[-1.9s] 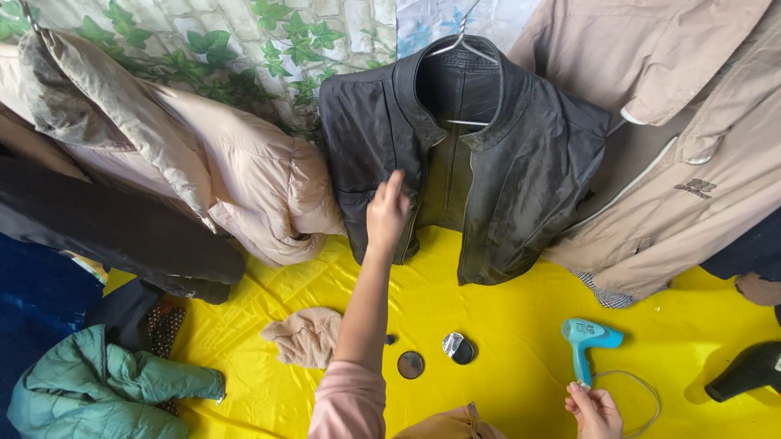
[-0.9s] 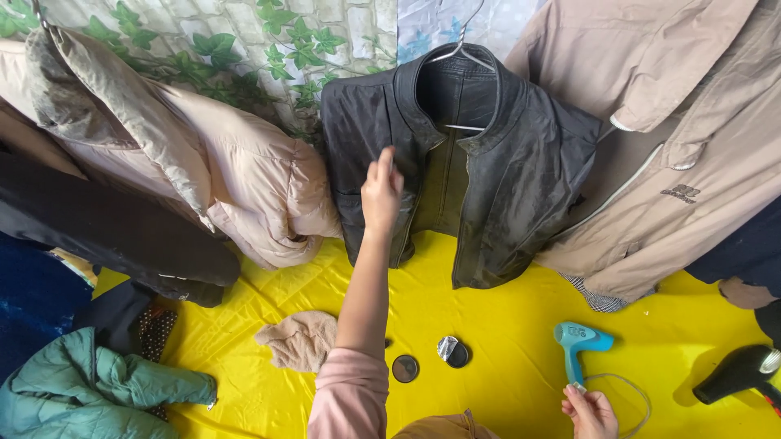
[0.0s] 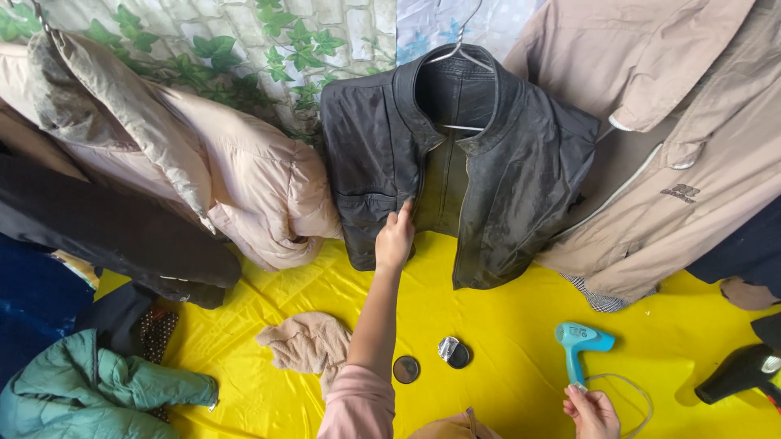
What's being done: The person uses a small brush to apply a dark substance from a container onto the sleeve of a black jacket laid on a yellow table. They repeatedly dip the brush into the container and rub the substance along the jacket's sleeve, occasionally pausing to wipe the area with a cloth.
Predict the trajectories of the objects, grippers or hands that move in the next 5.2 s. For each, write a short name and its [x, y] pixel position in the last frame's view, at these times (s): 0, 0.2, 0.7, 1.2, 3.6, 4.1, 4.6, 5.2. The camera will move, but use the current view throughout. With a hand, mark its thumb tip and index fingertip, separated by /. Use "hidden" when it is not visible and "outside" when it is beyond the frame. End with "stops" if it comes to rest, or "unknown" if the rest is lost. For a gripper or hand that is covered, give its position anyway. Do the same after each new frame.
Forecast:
small dark-tipped dauber brush: [385, 343] [385, 343] [385, 343] [385, 343] [384, 345] [449, 361] [451, 358] [457, 357]
small white bottle: hidden hidden hidden [454, 344] [353, 311] stops
small clear bottle cap: [580, 389] [574, 381] [561, 369] [474, 330] hidden hidden hidden hidden
left hand: [409, 223]/[410, 202] [406, 209]/[405, 187] [409, 205]/[406, 184] [453, 353]/[464, 319] [364, 359]/[363, 350] [434, 385]/[441, 364] [440, 381]/[449, 362] [446, 378]/[451, 362]
right hand: [572, 387]/[577, 396] [564, 380]/[569, 387] [559, 373]/[558, 368] [474, 336]/[466, 335] unknown

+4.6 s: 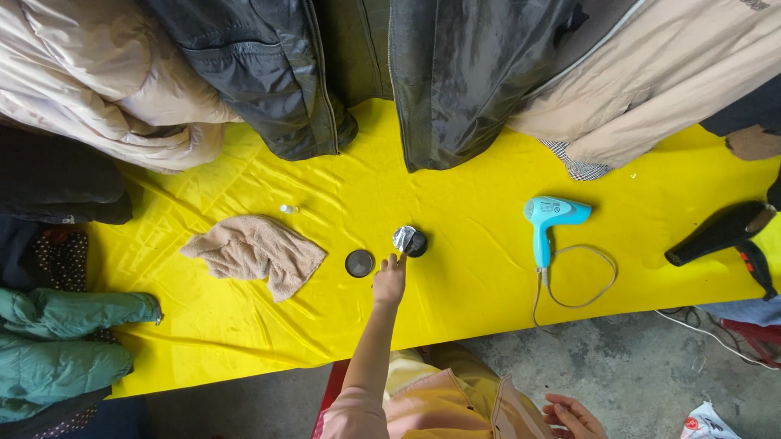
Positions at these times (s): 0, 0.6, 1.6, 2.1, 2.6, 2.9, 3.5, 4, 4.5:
black leather jacket: [378, 67] [378, 67] [378, 67] [378, 67] outside outside [301, 45] [302, 68] [296, 67]
small dark-tipped dauber brush: [403, 251] [409, 250] [338, 262] [212, 246] [187, 314] [215, 314] [250, 298] [285, 264] [252, 296]
left hand: [394, 273]/[402, 253] [400, 270]/[406, 253] [341, 298]/[345, 276] [226, 287]/[230, 263] [208, 355]/[209, 329] [237, 358]/[236, 332] [262, 345]/[260, 318] [285, 307]/[301, 277] [261, 336]/[272, 303]
right hand: [556, 403]/[546, 398] [572, 409]/[559, 403] [492, 345]/[482, 340] [319, 213]/[324, 205] [304, 97]/[314, 87] [313, 141]/[318, 133] [345, 252]/[343, 238] [364, 265]/[354, 237] [362, 272]/[349, 246]

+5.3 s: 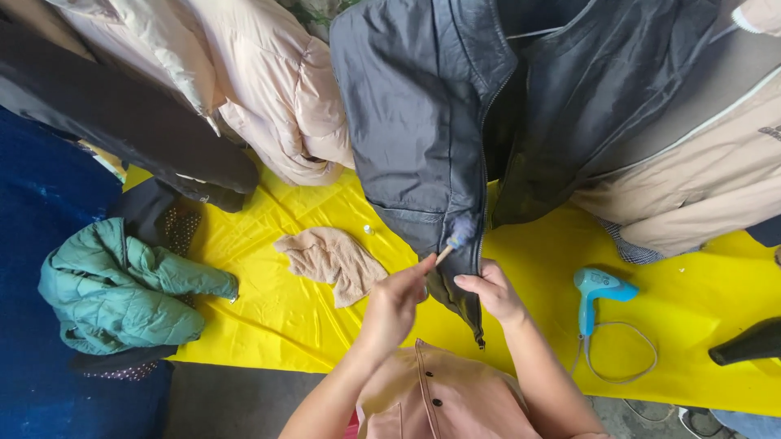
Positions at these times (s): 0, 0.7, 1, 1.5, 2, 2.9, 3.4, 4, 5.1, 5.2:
small dark-tipped dauber brush: [451, 244] [435, 266] [424, 239] [447, 255] [447, 257] [456, 248] [459, 233] [442, 236] [441, 263] [433, 244]
left hand: [417, 284]/[435, 257] [382, 300]/[412, 280] [398, 276]/[410, 256] [410, 290]/[428, 266] [408, 288]/[428, 275] [418, 278]/[438, 261] [432, 265]/[451, 240] [417, 265]/[436, 248] [403, 290]/[427, 274] [404, 278]/[420, 254]
right hand: [458, 278]/[448, 275] [471, 272]/[463, 262] [465, 275]/[456, 267] [464, 272]/[459, 245] [458, 269]/[452, 251] [460, 267]/[453, 243] [458, 266]/[451, 244] [458, 270]/[456, 267] stops

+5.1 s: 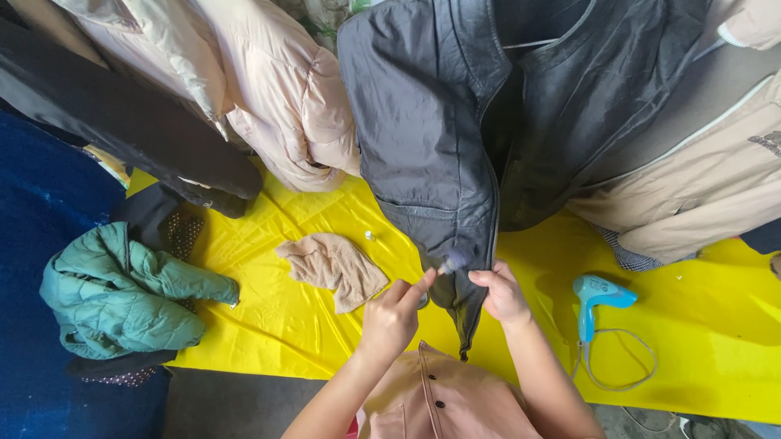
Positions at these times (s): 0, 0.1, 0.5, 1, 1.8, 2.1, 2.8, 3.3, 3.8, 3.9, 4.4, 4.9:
small dark-tipped dauber brush: [445, 267] [437, 248] [441, 244] [436, 251] [453, 263] [452, 268] [445, 224] [446, 228] [447, 243] [448, 265] [448, 267] [386, 239]
left hand: [407, 293]/[432, 277] [408, 281]/[425, 257] [407, 277]/[427, 255] [404, 276]/[425, 261] [423, 286]/[440, 272] [424, 286]/[436, 278] [419, 253]/[428, 235] [422, 255]/[427, 238] [417, 266]/[432, 254] [418, 289]/[434, 278] [418, 288]/[433, 278] [379, 283]/[387, 256]
right hand: [465, 273]/[465, 271] [462, 274]/[463, 273] [455, 270]/[452, 270] [459, 270]/[452, 264] [460, 272]/[451, 264] [463, 267]/[452, 257] [448, 268]/[441, 243] [454, 264]/[446, 246] [460, 264]/[454, 247] [464, 265]/[457, 248] [463, 271]/[458, 255] [475, 285]/[466, 269]

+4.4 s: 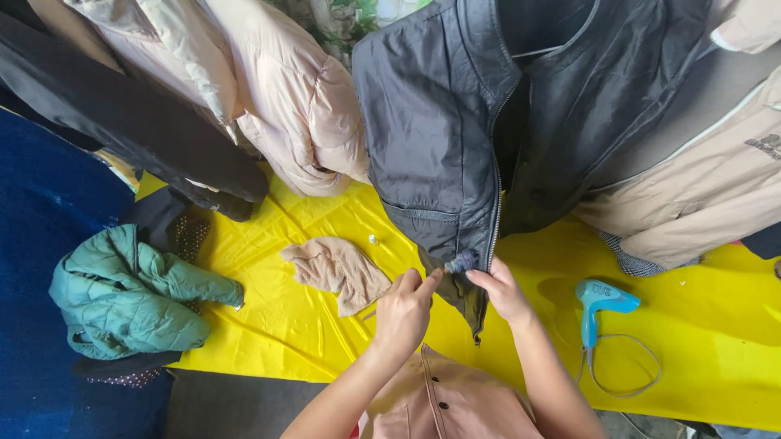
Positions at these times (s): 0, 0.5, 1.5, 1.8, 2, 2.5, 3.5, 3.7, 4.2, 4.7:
black leather jacket: [506, 137] [491, 143] [486, 144] [490, 142] [492, 141] [501, 135] stops
small dark-tipped dauber brush: [451, 266] [391, 238] [369, 272] [461, 277] [459, 249] [458, 236] [436, 232] [411, 243] [449, 233] [446, 219]
left hand: [421, 286]/[437, 276] [384, 281]/[392, 254] [366, 316]/[364, 288] [415, 311]/[438, 286] [420, 278]/[438, 259] [421, 266]/[437, 239] [418, 269]/[424, 243] [401, 291]/[380, 253] [412, 271]/[427, 252] [408, 252]/[423, 234]
right hand: [466, 271]/[461, 256] [477, 284]/[468, 269] [496, 292]/[480, 262] [483, 290]/[474, 257] [478, 288]/[474, 251] [465, 278]/[460, 241] [465, 265]/[471, 230] [462, 260]/[468, 228] [460, 271]/[450, 258] [457, 267]/[450, 247]

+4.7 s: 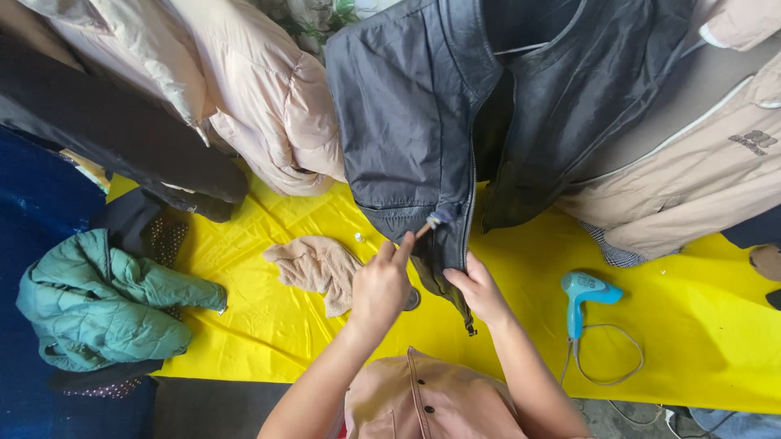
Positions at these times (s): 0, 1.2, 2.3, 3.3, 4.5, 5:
small dark-tipped dauber brush: [433, 222] [439, 271] [438, 241] [447, 252] [449, 229] [443, 234]
left hand: [394, 257]/[409, 238] [398, 295]/[412, 279] [395, 274]/[411, 259] [408, 274]/[421, 269] [414, 247]/[421, 246] [408, 254]/[416, 252]
right hand: [445, 269]/[438, 249] [459, 270]/[454, 256] [453, 268]/[457, 266] [455, 273]/[450, 268] [459, 265]/[454, 260] [459, 266]/[457, 262]

